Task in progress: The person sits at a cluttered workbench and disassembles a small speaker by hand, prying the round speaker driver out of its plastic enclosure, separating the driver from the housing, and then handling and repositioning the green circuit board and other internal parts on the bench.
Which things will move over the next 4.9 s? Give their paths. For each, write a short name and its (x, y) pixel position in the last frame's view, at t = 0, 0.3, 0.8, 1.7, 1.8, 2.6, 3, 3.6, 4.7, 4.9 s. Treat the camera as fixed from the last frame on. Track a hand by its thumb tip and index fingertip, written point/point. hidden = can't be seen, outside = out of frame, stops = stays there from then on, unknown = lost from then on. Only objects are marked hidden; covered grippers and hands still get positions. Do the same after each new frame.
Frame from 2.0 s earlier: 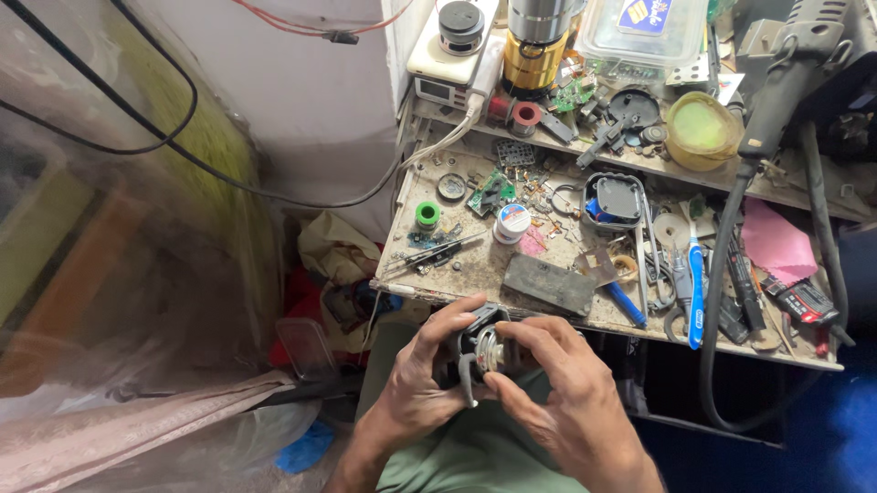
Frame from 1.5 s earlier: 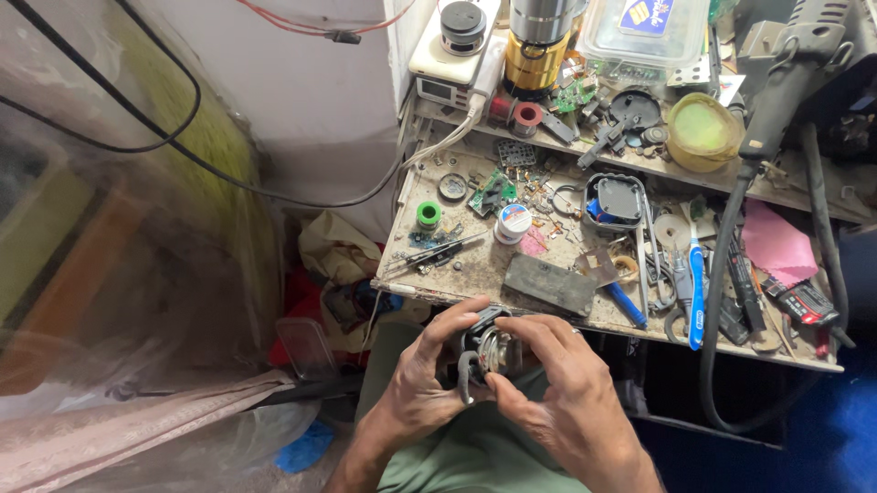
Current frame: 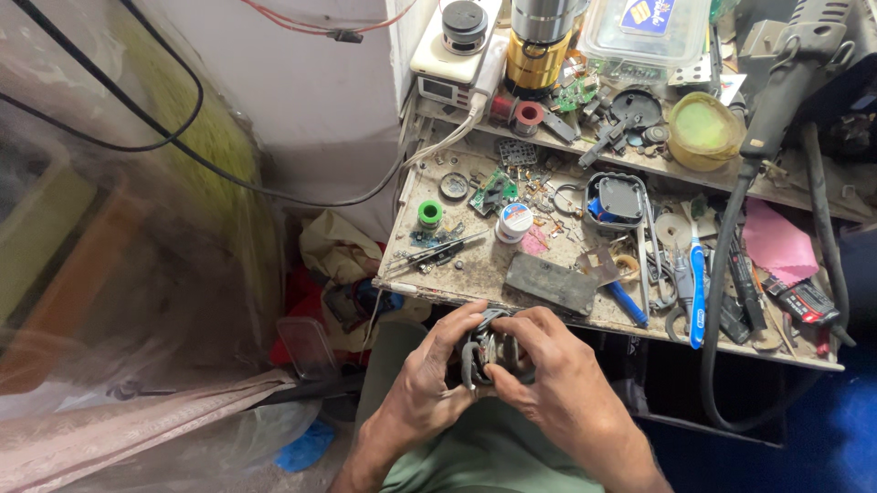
gray plastic speaker housing: (478, 349) (478, 351) (486, 351) (486, 355) (487, 355) (476, 328) (480, 332) (492, 342) (480, 335) (481, 335)
left hand: (495, 390)/(481, 316) (495, 388)/(478, 314) (485, 399)/(476, 314) (497, 401)/(483, 319) (498, 401)/(484, 319) (466, 390)/(465, 299) (469, 393)/(466, 306) (468, 398)/(485, 326) (475, 390)/(459, 294) (470, 389)/(459, 292)
right hand: (491, 375)/(494, 323) (488, 374)/(493, 327) (522, 364)/(521, 320) (494, 375)/(504, 326) (495, 376)/(505, 324) (501, 401)/(509, 312) (489, 391)/(508, 311) (507, 345)/(491, 305) (482, 365)/(485, 293) (478, 363)/(488, 293)

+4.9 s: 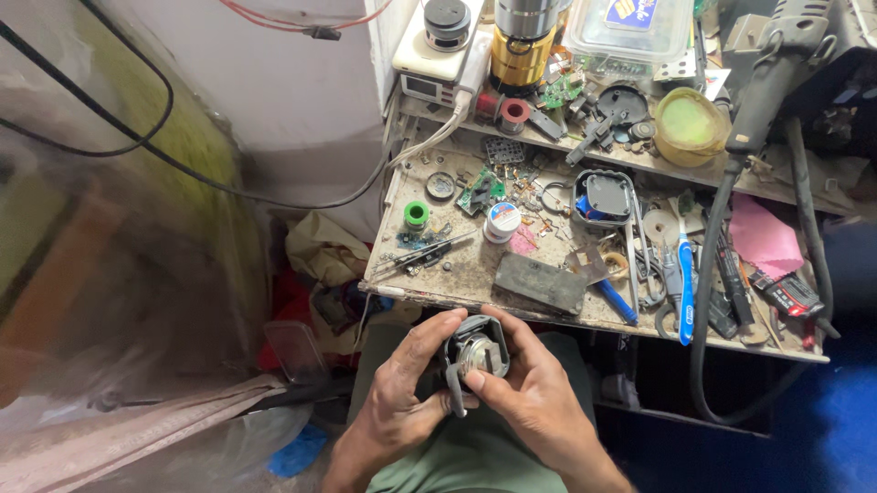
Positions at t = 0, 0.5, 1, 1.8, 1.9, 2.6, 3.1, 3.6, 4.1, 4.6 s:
gray plastic speaker housing: (476, 352) (460, 343) (464, 354) (463, 352) (460, 353) (401, 319) (369, 305) (315, 295) (350, 283) (331, 266)
round metal speaker driver: (480, 359) (462, 344) (468, 355) (516, 326) (541, 325) (499, 291) (458, 278) (347, 276) (363, 283) (335, 265)
left hand: (467, 398)/(457, 318) (461, 390)/(441, 308) (466, 410)/(446, 315) (460, 408)/(449, 312) (458, 409)/(449, 311) (395, 379)/(389, 278) (360, 363)/(359, 263) (313, 360)/(307, 252) (341, 334)/(346, 248) (303, 289)/(331, 236)
right hand: (473, 376)/(481, 313) (492, 376)/(490, 310) (477, 386)/(481, 332) (536, 351)/(522, 313) (563, 343)/(543, 304) (544, 277)/(494, 274) (495, 268)/(457, 261) (344, 317)/(367, 260) (365, 312)/(371, 262) (340, 295)/(351, 242)

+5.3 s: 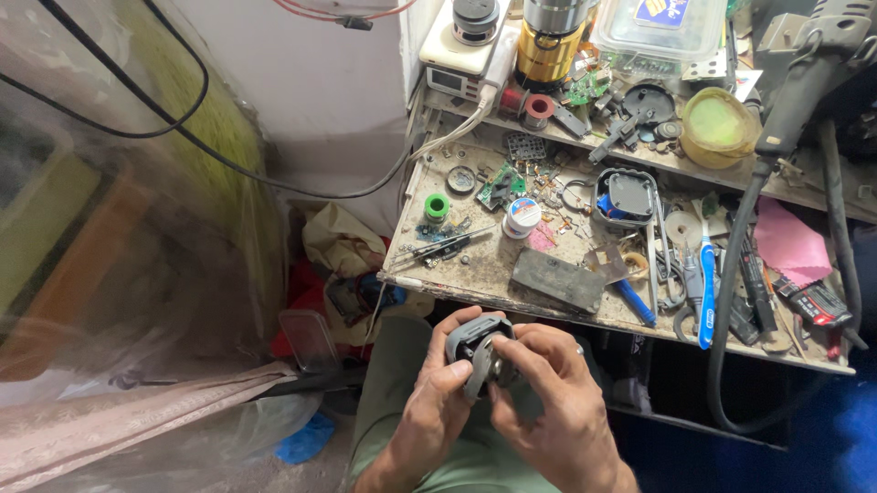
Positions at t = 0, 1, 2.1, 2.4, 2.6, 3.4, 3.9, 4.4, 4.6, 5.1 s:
gray plastic speaker housing: (478, 345) (493, 343) (486, 340) (485, 339) (488, 339) (493, 356) (533, 369) (556, 379) (577, 388) (612, 412)
round metal speaker driver: (495, 360) (520, 363) (504, 368) (502, 368) (502, 367) (499, 365) (534, 374) (560, 384) (580, 391) (617, 418)
left hand: (461, 367)/(477, 314) (470, 357)/(492, 294) (473, 372)/(486, 308) (474, 368)/(486, 307) (478, 362)/(483, 306) (482, 387)/(473, 316) (520, 406)/(507, 327) (548, 422)/(528, 342) (556, 436)/(546, 348) (604, 461)/(575, 361)
right hand: (497, 389)/(499, 340) (523, 398)/(526, 327) (517, 400)/(504, 344) (517, 402)/(500, 344) (517, 403)/(503, 343) (505, 406)/(538, 315) (538, 416)/(554, 338) (567, 426)/(574, 347) (586, 430)/(584, 349) (637, 456)/(619, 365)

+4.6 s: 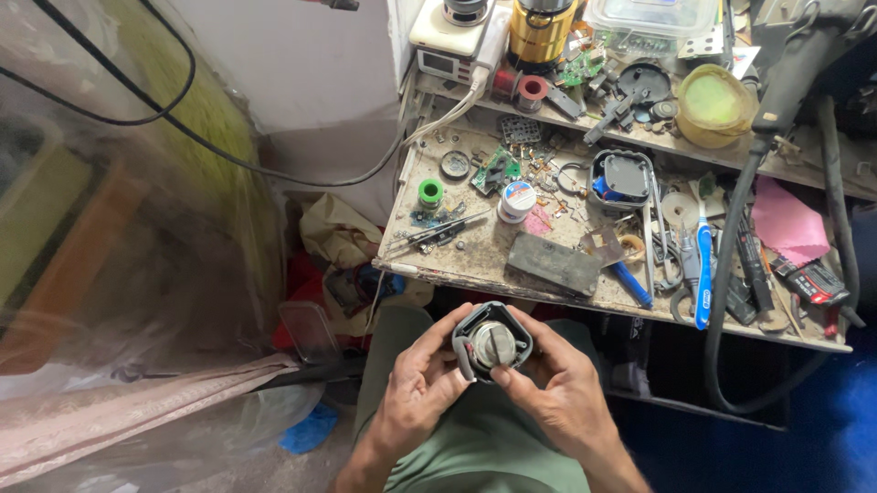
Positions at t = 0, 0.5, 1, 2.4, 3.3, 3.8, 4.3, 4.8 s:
gray plastic speaker housing: (491, 341) (512, 357) (488, 345) (485, 363) stops
round metal speaker driver: (493, 344) (515, 361) (491, 349) (487, 366) (493, 369) (495, 365) (499, 362) (509, 354)
left hand: (465, 375)/(467, 309) (494, 390)/(486, 318) (470, 377)/(464, 309) (470, 393)/(460, 327) (472, 392)/(474, 326) (473, 384)/(478, 324) (475, 379)/(480, 323) (469, 386)/(478, 327)
right hand: (497, 374)/(505, 312) (529, 390)/(525, 322) (503, 376)/(501, 318) (493, 396)/(495, 341) (499, 401)/(498, 345) (497, 393)/(501, 345) (499, 390)/(506, 343) (511, 381)/(518, 337)

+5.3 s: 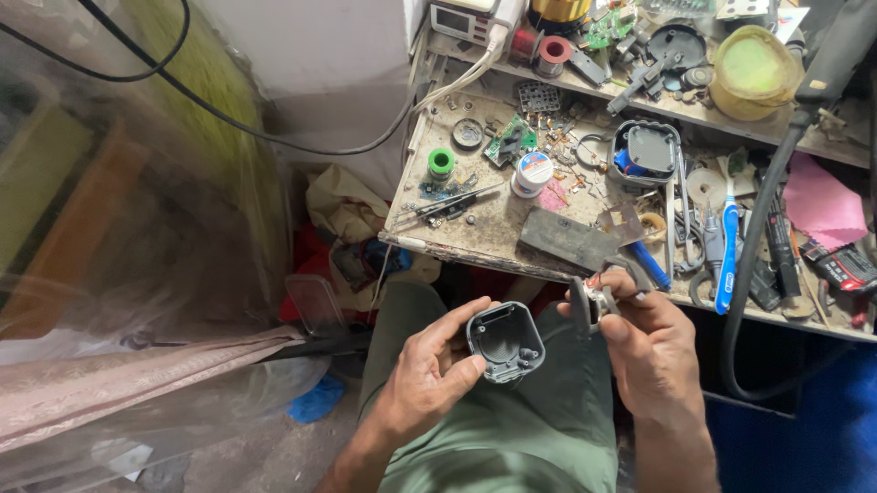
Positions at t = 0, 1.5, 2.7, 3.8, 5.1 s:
gray plastic speaker housing: (504, 341) (500, 338) (489, 334) (480, 333) (479, 330)
round metal speaker driver: (591, 305) (513, 341) (509, 346) (501, 353) (488, 345)
left hand: (478, 364)/(486, 303) (486, 368)/(481, 305) (457, 342)/(478, 300) (480, 356)/(467, 298) (458, 344)/(461, 293)
right hand: (610, 321)/(595, 287) (509, 364)/(527, 324) (508, 368)/(531, 328) (502, 374)/(522, 333) (515, 338)/(508, 305)

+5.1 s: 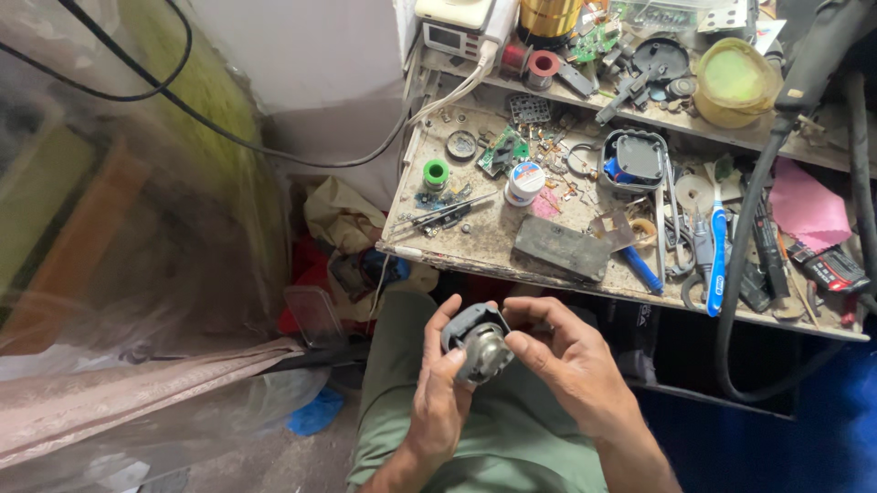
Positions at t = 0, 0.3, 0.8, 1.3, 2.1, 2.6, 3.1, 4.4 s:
gray plastic speaker housing: (476, 337) (482, 347) (482, 353) (480, 351) (467, 334) (468, 335) (476, 335) (520, 315)
round metal speaker driver: (485, 352) (489, 367) (490, 375) (488, 373) (467, 334) (468, 337) (477, 337) (535, 332)
left hand: (454, 351)/(457, 299) (462, 368)/(468, 313) (473, 379)/(479, 321) (478, 374)/(475, 316) (442, 332)/(456, 301) (443, 332)/(457, 300) (456, 326)/(470, 291) (506, 346)/(510, 279)
right hand: (512, 343)/(505, 311) (498, 357)/(496, 320) (504, 355)/(492, 321) (502, 350)/(488, 318) (500, 311)/(476, 303) (505, 313)/(480, 301) (548, 341)/(531, 315) (533, 359)/(556, 312)

